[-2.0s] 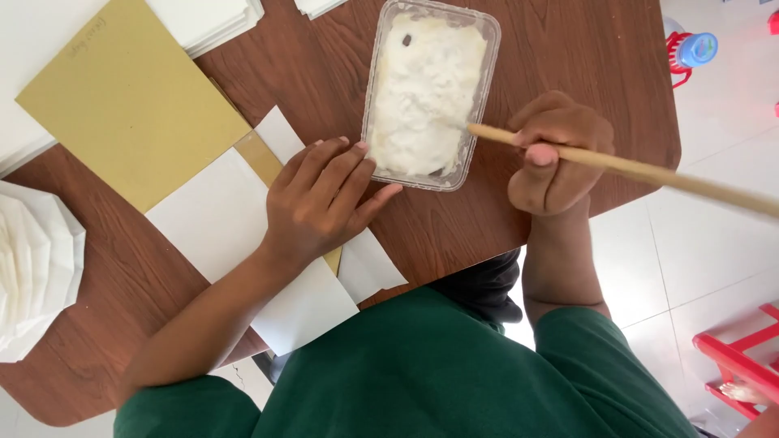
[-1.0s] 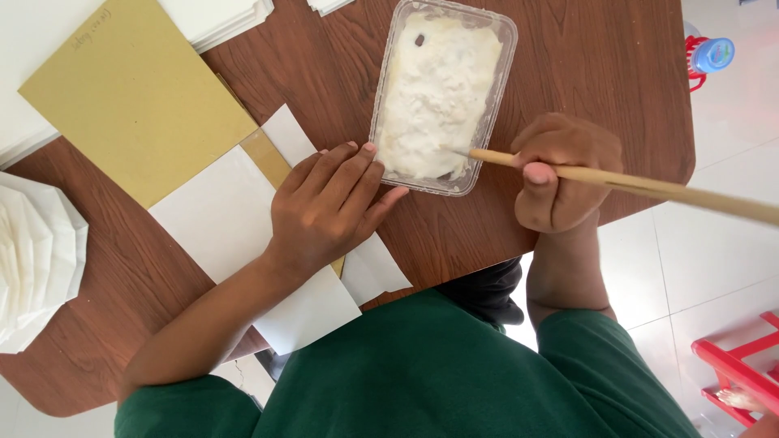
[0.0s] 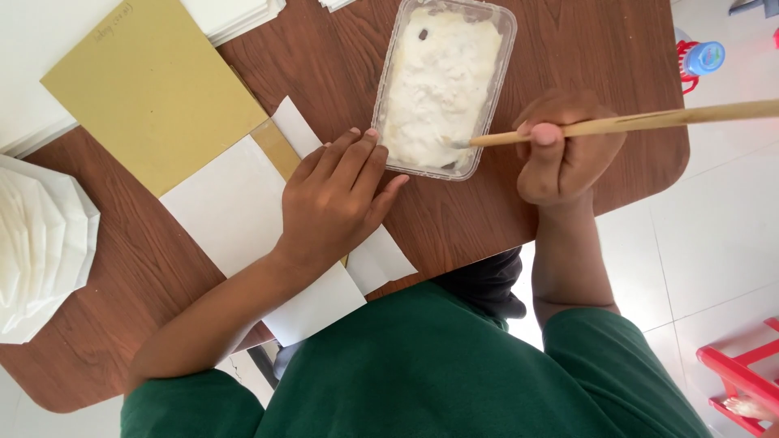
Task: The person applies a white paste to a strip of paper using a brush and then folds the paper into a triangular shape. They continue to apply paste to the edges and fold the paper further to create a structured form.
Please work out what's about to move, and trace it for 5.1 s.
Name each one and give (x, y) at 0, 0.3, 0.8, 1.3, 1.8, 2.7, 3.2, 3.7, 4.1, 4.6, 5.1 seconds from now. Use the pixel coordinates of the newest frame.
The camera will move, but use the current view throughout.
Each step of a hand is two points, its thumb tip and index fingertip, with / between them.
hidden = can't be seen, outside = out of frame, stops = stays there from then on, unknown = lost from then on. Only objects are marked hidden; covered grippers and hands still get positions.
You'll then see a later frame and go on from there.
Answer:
long wooden paste brush: (621, 123) (634, 143) (568, 133) (374, 175) (402, 219) (385, 195) (395, 271) (367, 190) (392, 282) (379, 218) (391, 245)
folded white paper sheet: (275, 229) (274, 241) (263, 319) (264, 243) (256, 227) stops
left hand: (407, 169)/(380, 150) (409, 190)/(385, 161) (293, 204)/(245, 183) (314, 282)/(250, 170) (299, 275)/(250, 160) stops
right hand: (544, 124)/(522, 126) (595, 138)/(557, 123) (605, 151)/(576, 115) (332, 201)/(341, 184) (364, 231)/(369, 216) (318, 222)/(347, 214) (325, 264)/(348, 247) (321, 212)/(337, 205) (326, 272)/(337, 253) (323, 219)/(356, 225) (331, 281)/(349, 272)

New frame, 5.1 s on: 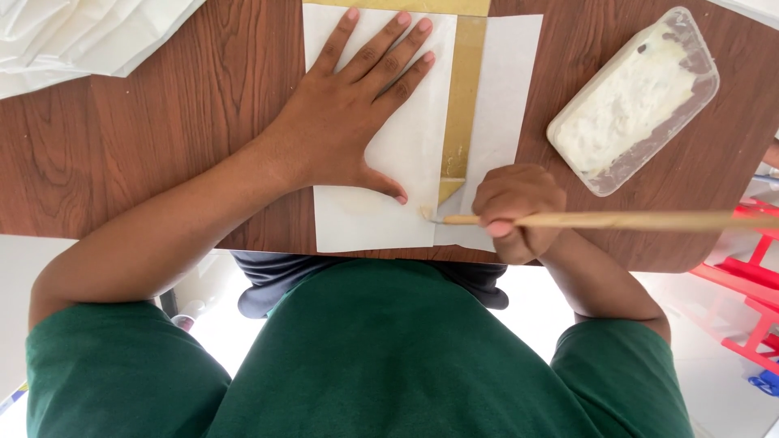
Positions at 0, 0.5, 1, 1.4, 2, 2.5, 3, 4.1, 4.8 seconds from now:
long wooden paste brush: (590, 220) (577, 226) (540, 214) (585, 222) (580, 206) (583, 248) (614, 218) outside outside
folded white paper sheet: (414, 131) (413, 131) (415, 131) (413, 129) (413, 128) (412, 132) (414, 135) (387, 149) (387, 149)
left hand: (406, 203)/(435, 51) (407, 205)/(434, 51) (407, 205)/(434, 51) (408, 205)/(435, 50) (410, 207)/(434, 51) (408, 205)/(434, 52) (408, 206)/(435, 55) (554, 194)/(659, 68) (548, 185)/(699, 27)
right hand: (494, 226)/(483, 224) (491, 221)/(482, 219) (503, 183)/(495, 193) (482, 223)/(476, 221) (478, 220)/(477, 224) (489, 219)/(482, 212) (530, 198)/(516, 200) outside/(741, 125) outside/(752, 135)

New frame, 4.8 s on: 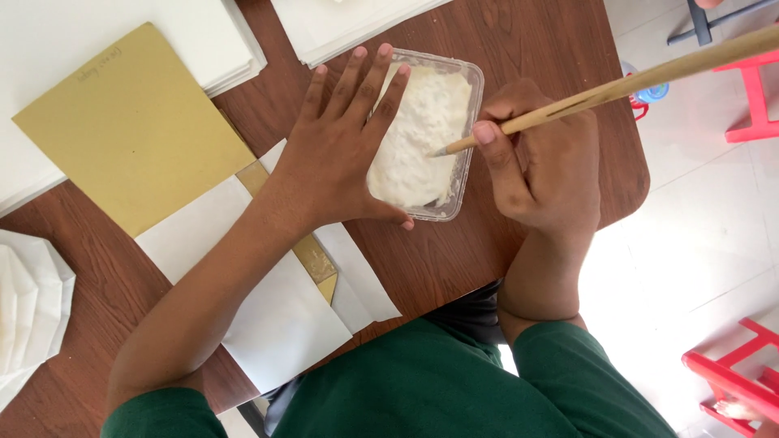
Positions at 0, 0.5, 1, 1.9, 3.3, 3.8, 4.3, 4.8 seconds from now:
long wooden paste brush: (596, 96) (591, 124) (526, 85) (564, 87) (507, 117) (383, 250) (397, 408) (360, 286)
folded white paper sheet: (268, 280) (268, 280) (268, 280) (268, 280) (268, 280) (280, 268) stops
left hand: (412, 234)/(405, 69) (413, 235)/(402, 72) (415, 234)/(401, 73) (428, 208)/(409, 60) (372, 230)/(344, 130) (297, 316)/(252, 223) (302, 318)/(250, 213) (303, 320)/(249, 222)
right hand: (480, 119)/(484, 135) (508, 127)/(518, 138) (471, 128)/(479, 145) (520, 96)/(506, 110) (511, 98)/(501, 107) (365, 262)/(371, 243) (338, 414)/(362, 357) (319, 329)/(341, 329)

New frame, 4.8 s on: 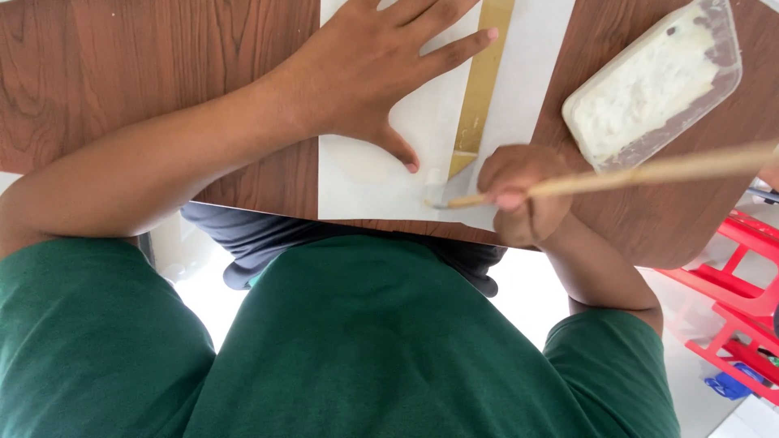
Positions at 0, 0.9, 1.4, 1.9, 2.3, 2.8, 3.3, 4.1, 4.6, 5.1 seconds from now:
long wooden paste brush: (596, 180) (597, 219) (566, 167) (563, 175) (617, 192) (604, 166) (514, 115) (698, 91) (706, 88) (714, 84)
folded white paper sheet: (426, 109) (427, 114) (428, 108) (427, 109) (427, 107) (427, 110) (425, 110) (434, 84) (435, 80) (436, 90)
left hand: (407, 175)/(491, 31) (404, 177)/(486, 33) (408, 177)/(486, 31) (411, 177)/(486, 32) (409, 175)/(486, 31) (408, 178)/(482, 35) (409, 177)/(490, 32) (471, 149)/(503, 127) (464, 200)/(537, 169) (488, 194)/(574, 146)
right hand: (505, 193)/(493, 207) (511, 210)/(516, 223) (467, 208)/(468, 210) (457, 204)/(466, 211) (573, 184)/(541, 174) (540, 195)/(507, 202) (454, 182)/(449, 194) (778, 95)/(743, 116) unknown

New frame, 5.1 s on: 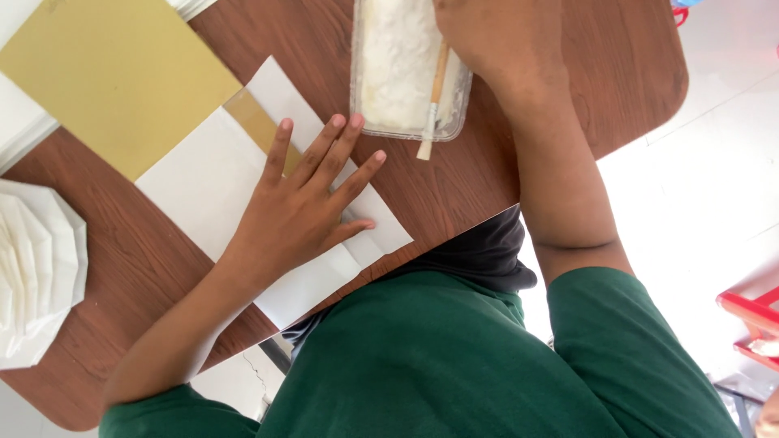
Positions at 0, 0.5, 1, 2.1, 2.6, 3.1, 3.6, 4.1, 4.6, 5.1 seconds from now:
folded white paper sheet: (275, 192) (256, 209) (262, 221) (247, 250) (249, 246) (251, 243) (242, 248) (253, 243) (247, 244) (245, 245)
left hand: (378, 223)/(386, 149) (336, 222)/(315, 140) (228, 192)/(182, 146) (233, 197)/(193, 171) (234, 194)/(196, 169) (237, 193)/(198, 162) (236, 193)/(211, 148) (231, 192)/(189, 162) (229, 193)/(184, 161) (228, 195)/(192, 160)

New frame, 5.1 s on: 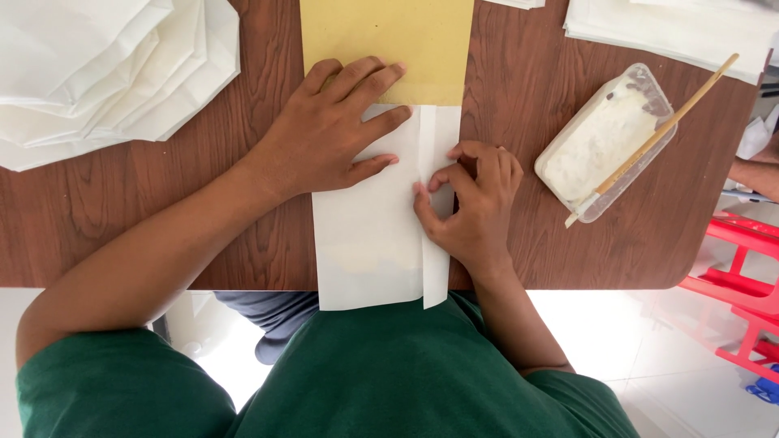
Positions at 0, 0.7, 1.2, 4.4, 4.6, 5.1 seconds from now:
right hand: (418, 179)/(438, 187) (428, 181)/(438, 196) (421, 183)/(434, 197) (476, 265)/(473, 284) (481, 230)/(479, 265) (479, 230)/(478, 262)

